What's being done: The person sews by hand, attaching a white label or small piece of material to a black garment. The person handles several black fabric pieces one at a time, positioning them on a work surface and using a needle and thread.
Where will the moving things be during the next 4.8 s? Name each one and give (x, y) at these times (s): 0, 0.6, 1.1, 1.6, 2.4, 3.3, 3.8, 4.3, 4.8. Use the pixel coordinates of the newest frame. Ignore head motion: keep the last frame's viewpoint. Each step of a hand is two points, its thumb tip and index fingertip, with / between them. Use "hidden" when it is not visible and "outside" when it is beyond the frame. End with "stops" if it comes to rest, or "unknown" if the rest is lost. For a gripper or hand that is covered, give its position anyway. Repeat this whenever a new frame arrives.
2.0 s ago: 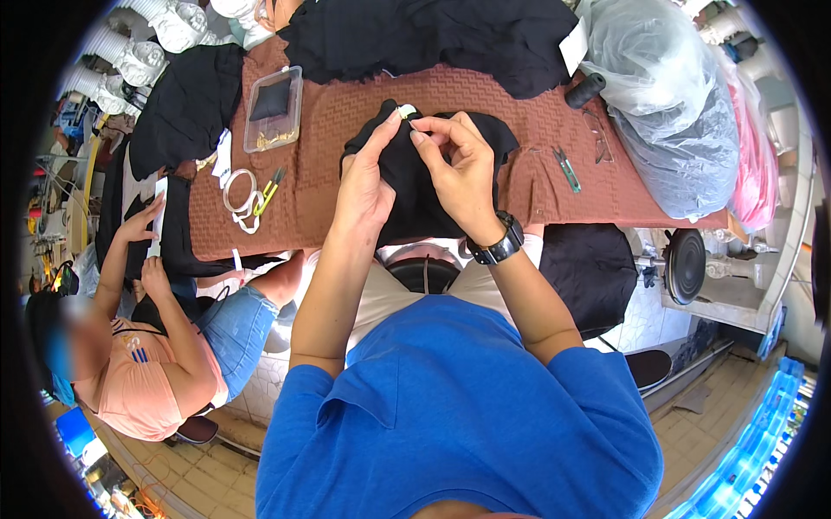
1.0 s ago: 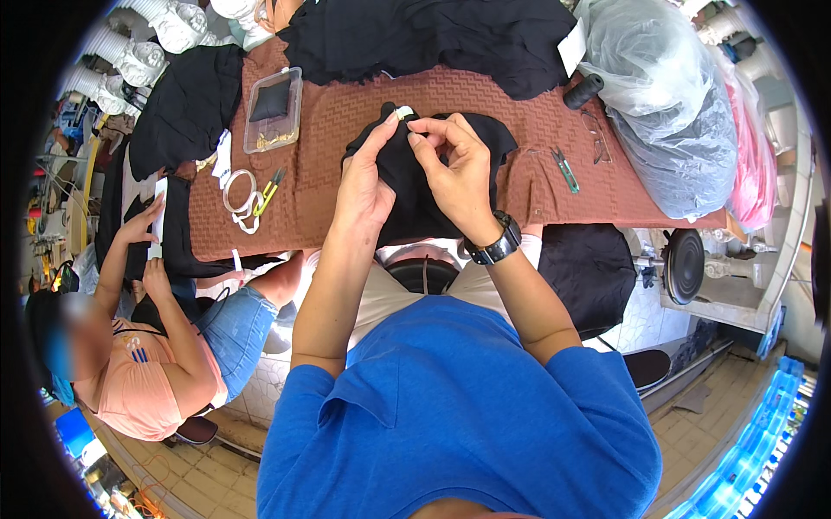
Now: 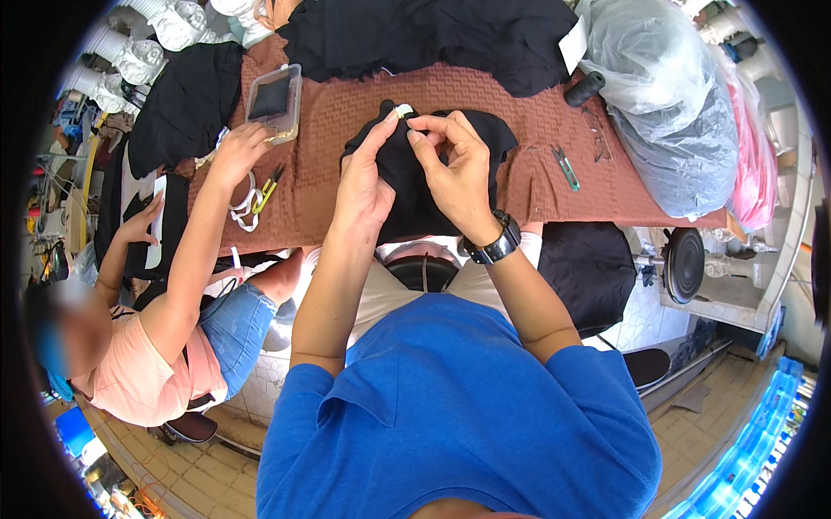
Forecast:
sewing needle with thread: (408, 125) (407, 123) (407, 123) (399, 125) hidden (403, 142) stops
left hand: (388, 119)/(397, 113) (390, 118)/(399, 113) (394, 123)/(401, 115) (403, 131)/(400, 121) (374, 135)/(373, 147) (392, 139)/(396, 134) stops
right hand: (414, 139)/(412, 125) (412, 135)/(411, 125) (411, 135)/(413, 131) (411, 129)/(411, 117) (772, 402)/(778, 394) (408, 156)/(409, 146) (411, 154)/(410, 145) stops

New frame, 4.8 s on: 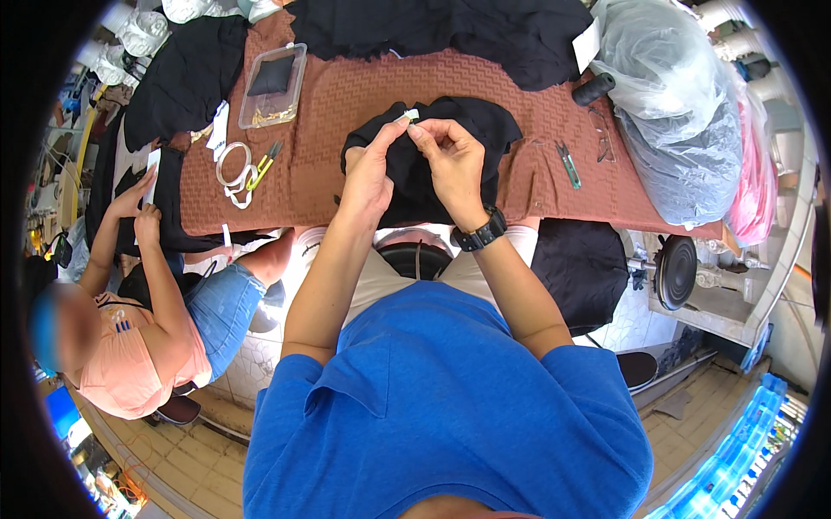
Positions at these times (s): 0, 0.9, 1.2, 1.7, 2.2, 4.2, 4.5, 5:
black garment with small white label: (415, 166) (435, 157) (424, 160) (416, 162) (415, 162) (426, 158) (421, 163) (414, 162)
left hand: (400, 124)/(401, 122) (393, 124)/(385, 130) (382, 119)/(373, 129) (396, 109)/(402, 106) (396, 110)/(405, 106) (400, 108)/(394, 118) (397, 110)/(405, 107) (401, 111)/(402, 109)
right hand: (414, 132)/(413, 127) (576, 67)/(563, 65) unknown

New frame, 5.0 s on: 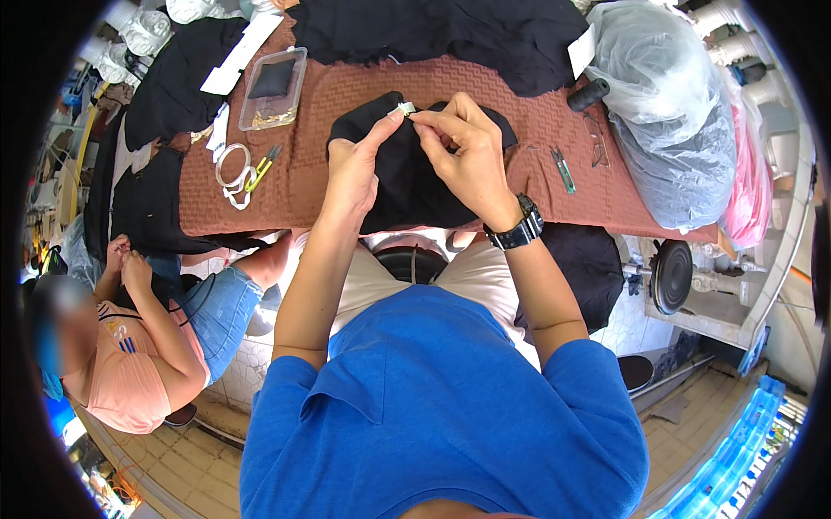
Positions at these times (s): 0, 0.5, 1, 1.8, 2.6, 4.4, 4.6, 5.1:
black garment with small white label: (410, 166) (412, 169) (421, 170) (432, 179) (419, 173) (443, 161) (445, 160) (428, 165)
sewing needle with thread: (409, 117) (410, 123) hidden hidden (418, 144) hidden hidden (419, 125)
left hand: (398, 115)/(399, 114) (402, 121)/(397, 121) (407, 122)/(400, 107) (368, 94)/(421, 123) (400, 158)/(401, 142) (396, 119)/(420, 117) (395, 101)/(425, 106) (396, 116)/(414, 117)
right hand: (424, 131)/(418, 117) (425, 133)/(419, 124) (412, 121)/(414, 76) (405, 125)/(405, 108) (428, 147)/(435, 145) (291, 514)/(287, 491) (300, 492)/(296, 470) (422, 131)/(420, 124)

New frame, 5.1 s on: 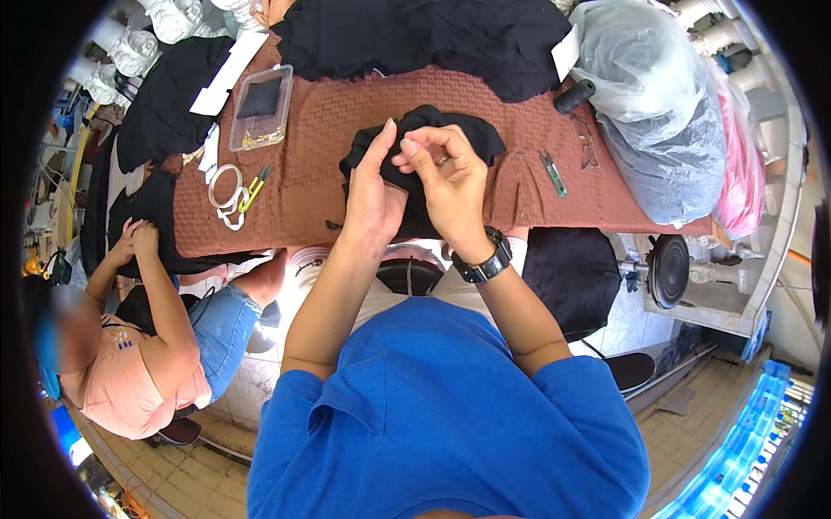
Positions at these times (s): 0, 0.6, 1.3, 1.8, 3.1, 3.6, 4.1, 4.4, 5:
sewing needle with thread: (404, 140) (401, 139) (399, 142) (397, 140) (391, 142) (390, 142) (388, 141) (387, 139) (385, 135)
left hand: (381, 132)/(400, 131) (378, 132)/(404, 136) (378, 134)/(400, 136) (374, 135)/(398, 137) stops
right hand: (408, 146)/(405, 139) (405, 153)/(406, 140) (403, 154)/(404, 144) (399, 153)/(400, 144) (393, 154)/(392, 146) (392, 153)/(391, 145) (389, 152)/(390, 144) stops

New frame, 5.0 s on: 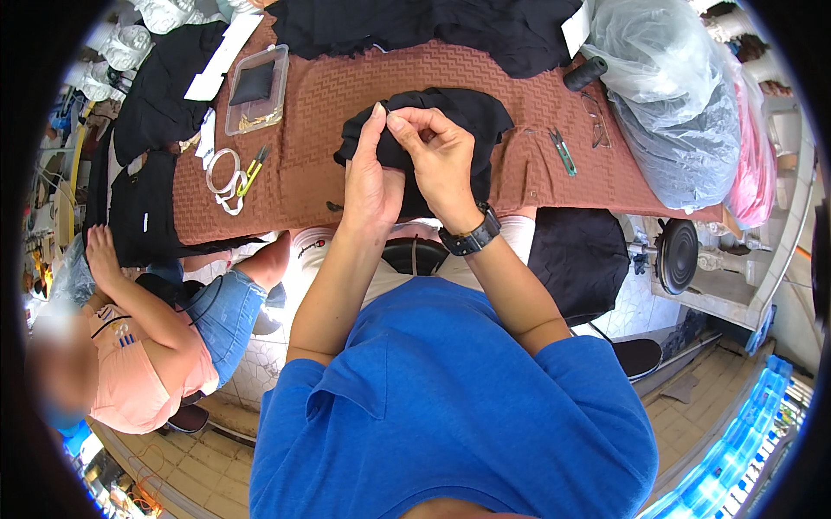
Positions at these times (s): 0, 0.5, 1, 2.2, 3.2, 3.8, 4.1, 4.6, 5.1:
black garment with small white label: (409, 156) (414, 158) (408, 157) (415, 174) (414, 136) (407, 172) (420, 174) (424, 163) (430, 164)
sewing needle with thread: (387, 112) (391, 107) (402, 103) (393, 106) hidden (394, 117) (396, 122) hidden hidden
left hand: (370, 111)/(386, 107) (366, 112)/(387, 103) (364, 128)/(391, 112) (407, 129)/(411, 128) (400, 127)/(402, 128) (399, 130)/(391, 133) (405, 135)/(393, 138) (409, 159)/(400, 161) (402, 174)/(391, 173)
right hand: (391, 123)/(391, 115) (404, 109)/(419, 102) (399, 137)/(406, 128) (403, 98)/(410, 95) (406, 162)/(413, 158) (405, 150)/(409, 123) (404, 122)/(405, 120) outside unknown

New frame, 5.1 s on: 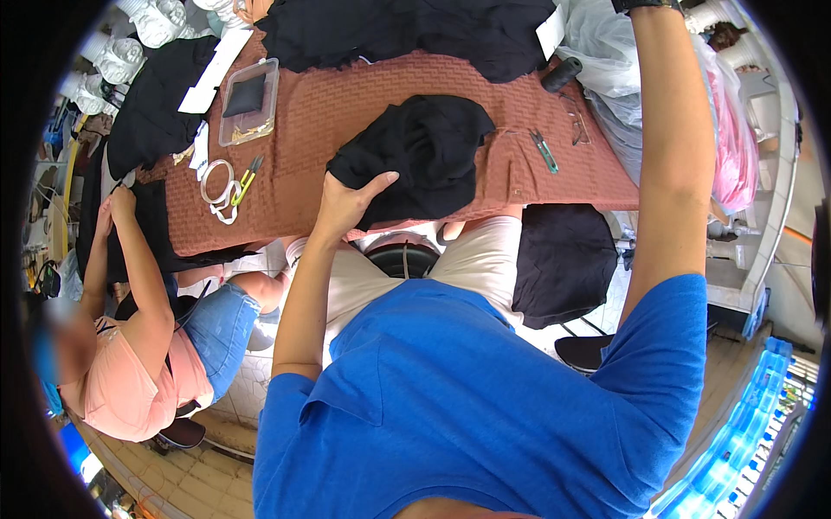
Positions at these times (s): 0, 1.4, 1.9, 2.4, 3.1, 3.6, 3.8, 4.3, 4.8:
sewing needle with thread: hidden (384, 130) (361, 136) (359, 141) (363, 143) (376, 124) hidden hidden hidden
green thread snips: (544, 152) (544, 142) (374, 175) (366, 170) (371, 176) (539, 148) stops
left hand: (393, 177)/(383, 176) (386, 128)/(377, 129) (353, 125)/(361, 135) (351, 135)/(360, 141) (350, 137)/(359, 138) (365, 121)/(373, 122) (308, 111)/(321, 109) (110, 259)/(106, 260) (311, 144)/(310, 103)

